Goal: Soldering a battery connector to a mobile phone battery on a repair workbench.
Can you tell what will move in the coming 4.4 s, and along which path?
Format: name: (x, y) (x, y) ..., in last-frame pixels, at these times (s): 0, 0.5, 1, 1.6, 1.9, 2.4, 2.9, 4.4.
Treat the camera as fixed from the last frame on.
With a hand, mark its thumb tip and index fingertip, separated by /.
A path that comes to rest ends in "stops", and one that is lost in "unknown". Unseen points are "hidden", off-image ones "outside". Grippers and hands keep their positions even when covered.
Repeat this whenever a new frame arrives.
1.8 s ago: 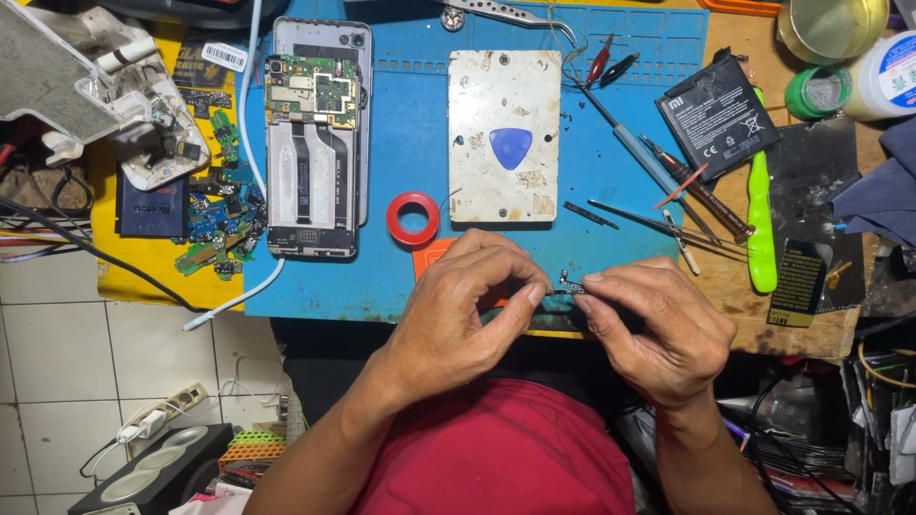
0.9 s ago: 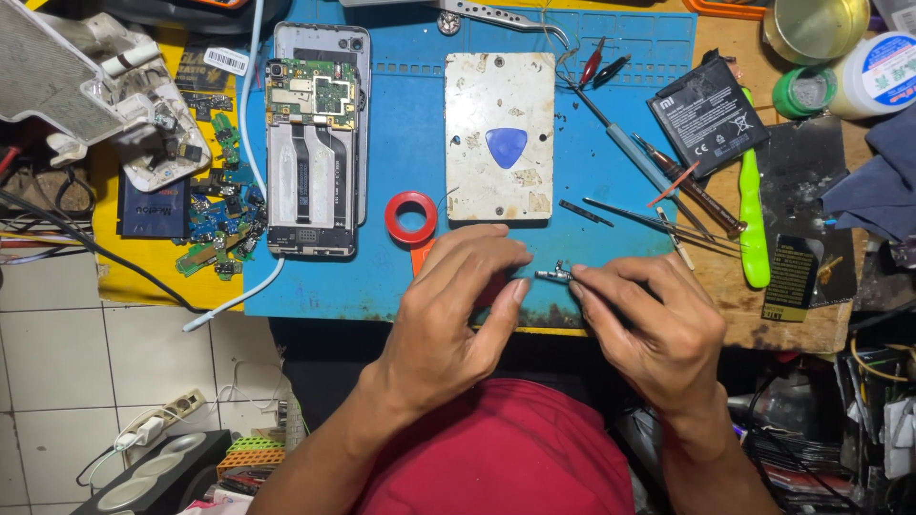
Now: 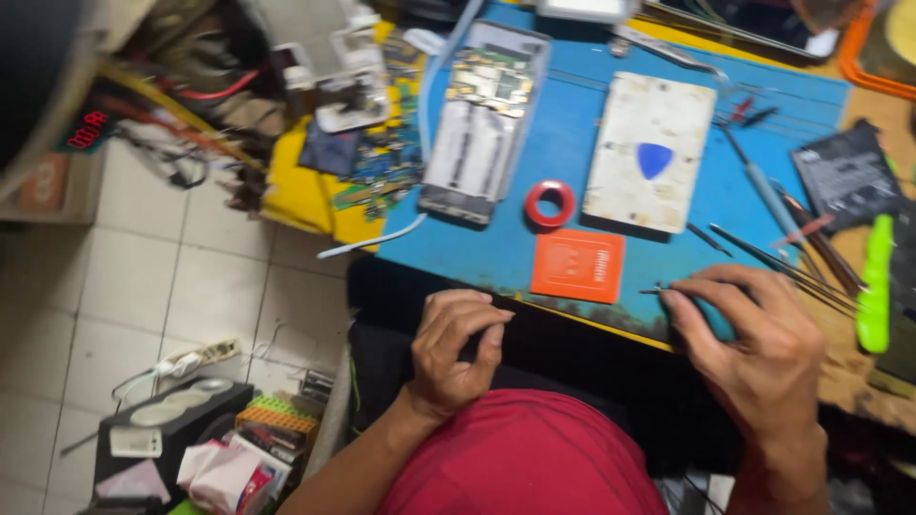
small battery connector circuit strip: (660, 290) (649, 287) (674, 272) (688, 261) (685, 259) (675, 262) (656, 294) (678, 273)
multimeter probe with red lead: hidden hidden hidden hidden hidden hidden (248, 362) (626, 353)
multimeter probe with black lead: hidden hidden hidden hidden hidden hidden (304, 384) (802, 347)
left hand: (497, 326)/(504, 320) (283, 220)/(254, 203) (272, 190)/(252, 185) (318, 192)/(295, 170) (302, 225)/(307, 197) (328, 196)/(331, 191) (232, 346)/(277, 364) (665, 358)/(661, 318)
right hand: (668, 289)/(676, 286) (673, 282)/(678, 277) (696, 271)/(704, 263) (708, 263)/(713, 256) (707, 263)/(712, 254) (699, 266)/(704, 256) (674, 299)/(681, 284) (737, 314)/(749, 310)

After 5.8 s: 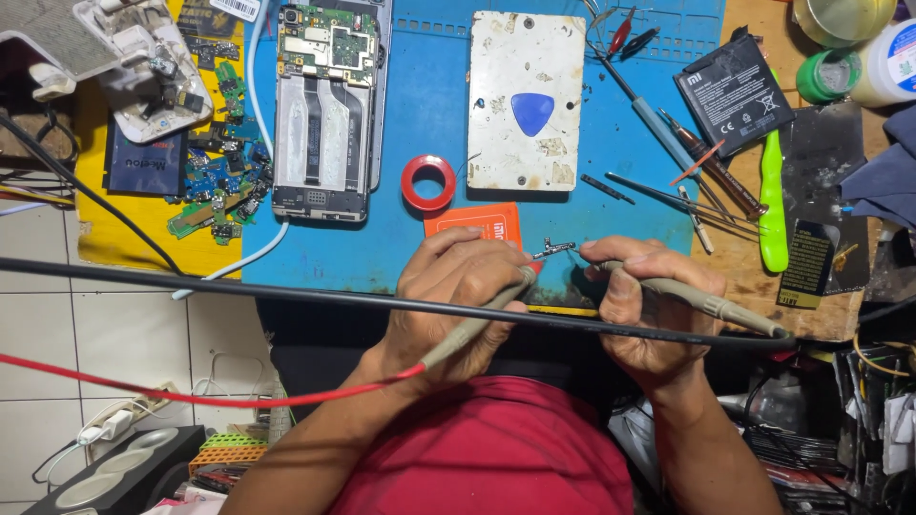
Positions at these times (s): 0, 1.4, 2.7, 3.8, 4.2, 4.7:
multimeter probe with red lead: (479, 318) (466, 312) (476, 319) (495, 313) stops
left hand: (518, 306)/(523, 275) (505, 303)/(513, 272) (513, 301)/(518, 279) (535, 300)/(537, 273) stops

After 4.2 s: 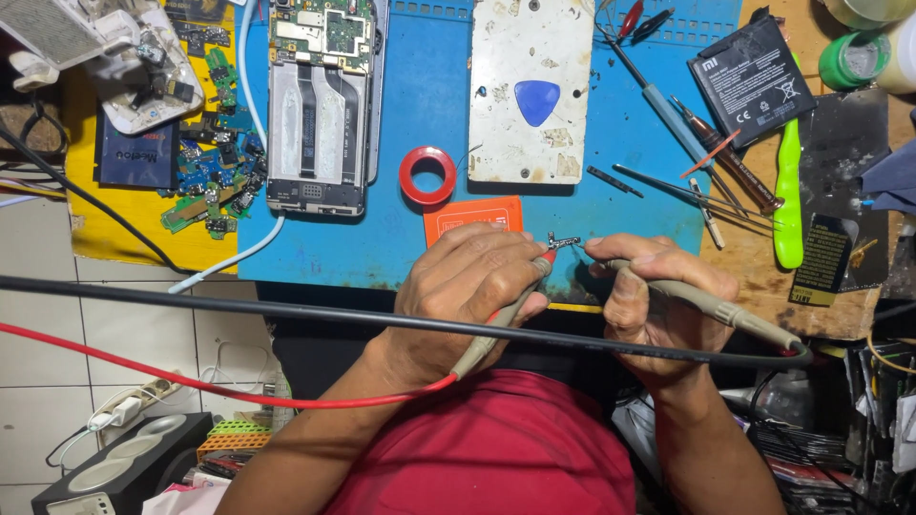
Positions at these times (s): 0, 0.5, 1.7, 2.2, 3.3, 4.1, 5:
multimeter probe with red lead: (501, 319) (499, 319) (487, 320) (501, 320) (489, 308) (486, 307) (470, 314)
left hand: (546, 300)/(540, 273) (543, 301)/(542, 272) (533, 306)/(537, 270) (544, 304)/(542, 274) (532, 286)/(533, 258) (528, 284)/(531, 254) (514, 303)/(516, 273)

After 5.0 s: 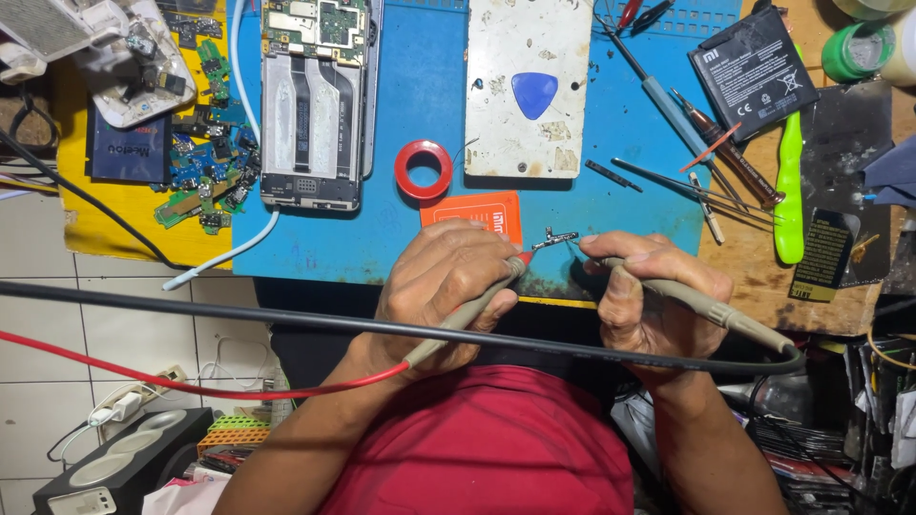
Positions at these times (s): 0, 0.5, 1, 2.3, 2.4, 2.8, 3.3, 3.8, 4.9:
multimeter probe with red lead: (467, 310) (467, 315) (467, 316) (468, 314) (467, 314) (467, 315) (473, 314) (500, 314) (498, 316)
left hand: (511, 299)/(513, 268) (514, 295)/(510, 273) (513, 295)/(509, 273) (514, 297)/(510, 271) (513, 298)/(510, 273) (513, 295)/(510, 271) (518, 301)/(520, 269) (545, 297)/(538, 266) (542, 297)/(536, 269)

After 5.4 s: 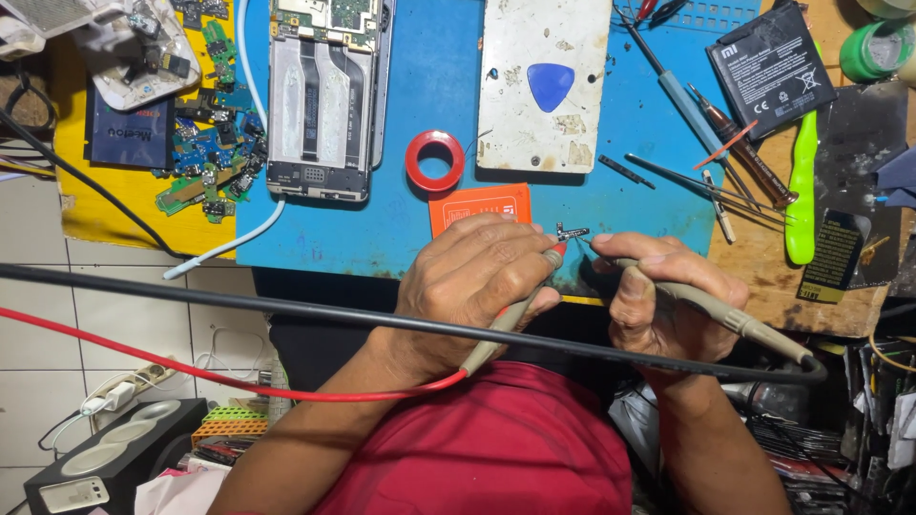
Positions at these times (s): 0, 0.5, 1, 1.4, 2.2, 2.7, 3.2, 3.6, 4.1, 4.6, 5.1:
small battery connector circuit strip: (568, 233) (568, 233) (568, 233) (568, 233) (568, 233) (568, 233) (568, 233) (568, 233) (569, 243) (671, 60) outside
multimeter probe with red lead: (511, 313) (510, 312) (508, 313) (508, 312) (508, 314) (505, 311) (471, 317) (407, 402) (332, 324) hidden hidden
multimeter probe with black lead: (707, 302) (709, 303) (710, 302) (714, 302) (714, 303) (711, 301) (704, 316) (486, 443) hidden hidden hidden
left hand: (557, 298)/(554, 264) (555, 295)/(552, 265) (553, 294)/(551, 263) (554, 294)/(552, 263) (555, 294)/(551, 263) (551, 297)/(551, 263) (519, 307)/(530, 269) (418, 414)/(463, 381) (366, 322)/(364, 330) (556, 165)/(547, 128) (652, 5)/(645, 34)
right hand: (632, 269)/(653, 262) (634, 270)/(651, 261) (635, 270)/(654, 262) (641, 268)/(662, 261) (639, 273)/(669, 264) (640, 268)/(662, 261) (636, 281)/(645, 273) (499, 434)/(503, 394) (578, 248)/(584, 238) (652, 118)/(668, 110) (702, 11)/outside

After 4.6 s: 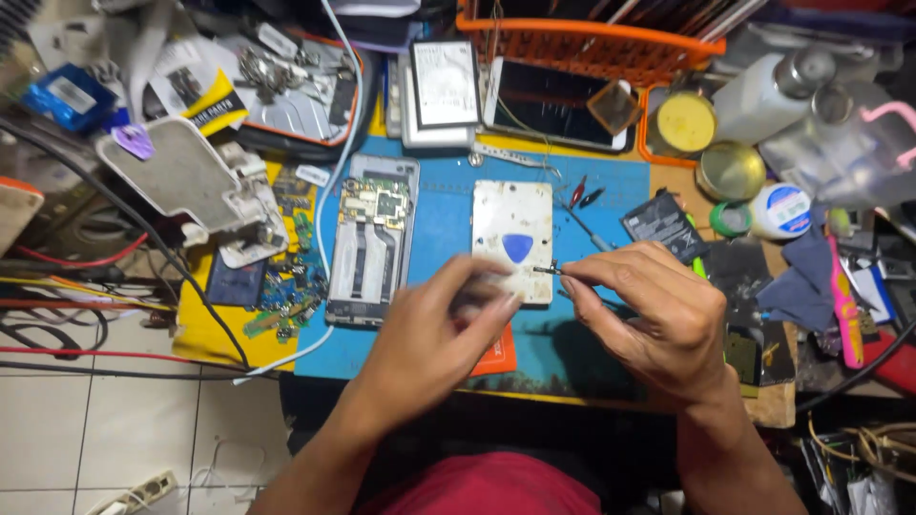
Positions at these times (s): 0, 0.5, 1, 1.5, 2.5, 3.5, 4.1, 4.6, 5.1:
small battery connector circuit strip: (550, 269) (575, 201) (572, 191) (572, 194) (588, 204) (588, 231) (576, 209) stops
left hand: (514, 303)/(509, 280) (563, 212)/(563, 225) (563, 217)/(565, 224) (569, 225)/(568, 228) (559, 221)/(557, 226) (563, 237)/(559, 246) (555, 230)/(572, 242) stops
right hand: (564, 277)/(570, 275) (588, 219)/(590, 214) (586, 217)/(590, 212) (583, 223)/(588, 216) (799, 248)/(802, 238) (656, 271)/(665, 257) (592, 230)/(592, 227) stops

